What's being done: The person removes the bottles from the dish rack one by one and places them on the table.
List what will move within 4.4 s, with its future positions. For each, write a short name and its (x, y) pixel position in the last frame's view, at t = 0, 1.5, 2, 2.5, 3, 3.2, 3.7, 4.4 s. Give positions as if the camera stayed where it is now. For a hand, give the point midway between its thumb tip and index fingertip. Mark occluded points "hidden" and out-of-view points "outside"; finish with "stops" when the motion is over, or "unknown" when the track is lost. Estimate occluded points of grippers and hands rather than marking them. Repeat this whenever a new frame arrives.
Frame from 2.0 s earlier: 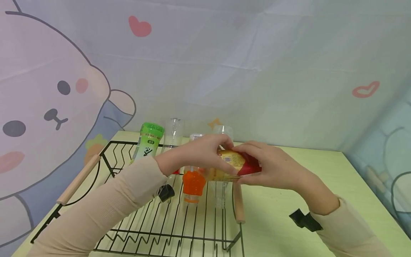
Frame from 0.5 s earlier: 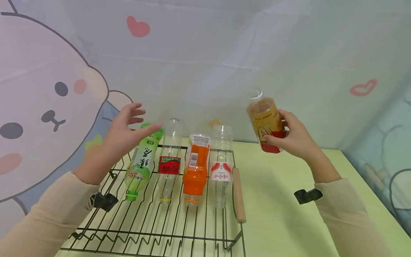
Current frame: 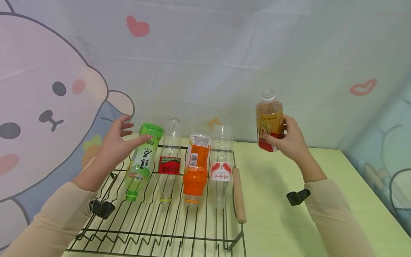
red and yellow labeled tea bottle: (270, 123) (264, 138) (262, 141) (261, 145) stops
green tea bottle: (143, 161) (143, 161) (143, 161) (143, 160) (144, 160) (143, 160) (143, 160) (139, 152)
left hand: (143, 124) (146, 143) (147, 147) (148, 151) (148, 153) (148, 154) (148, 155) (143, 147)
right hand: (264, 126) (258, 139) (258, 142) (257, 146) (257, 145) (257, 146) (257, 146) (263, 139)

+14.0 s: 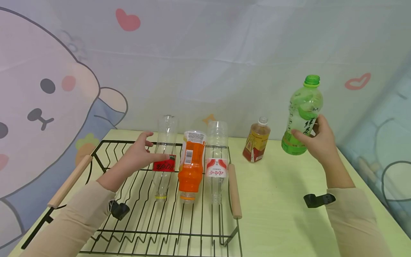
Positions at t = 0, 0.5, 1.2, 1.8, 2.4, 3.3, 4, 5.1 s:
green tea bottle: (302, 117) (302, 123) (299, 132) (295, 138) (292, 142) stops
clear bottle with red and green label: (164, 158) (164, 158) (165, 158) (165, 158) (165, 159) (165, 158) (164, 151) (165, 136)
left hand: (162, 143) (163, 148) (164, 151) (165, 152) (167, 155) (167, 156) (165, 152) (167, 138)
right hand: (292, 122) (292, 126) (291, 133) (288, 139) (285, 143) (284, 144) (287, 142) (310, 124)

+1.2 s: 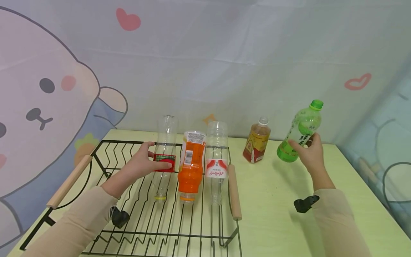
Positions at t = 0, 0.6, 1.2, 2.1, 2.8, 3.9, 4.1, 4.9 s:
green tea bottle: (300, 133) (296, 138) (293, 143) stops
clear bottle with red and green label: (164, 158) (165, 158) (165, 159) (165, 158) (164, 151) (165, 136) (167, 134) (181, 130)
left hand: (164, 151) (165, 153) (167, 155) (167, 156) (165, 152) (167, 138) (169, 137) (181, 133)
right hand: (292, 134) (289, 139) (286, 144) (284, 144) (288, 142) (311, 124) (314, 118) (299, 104)

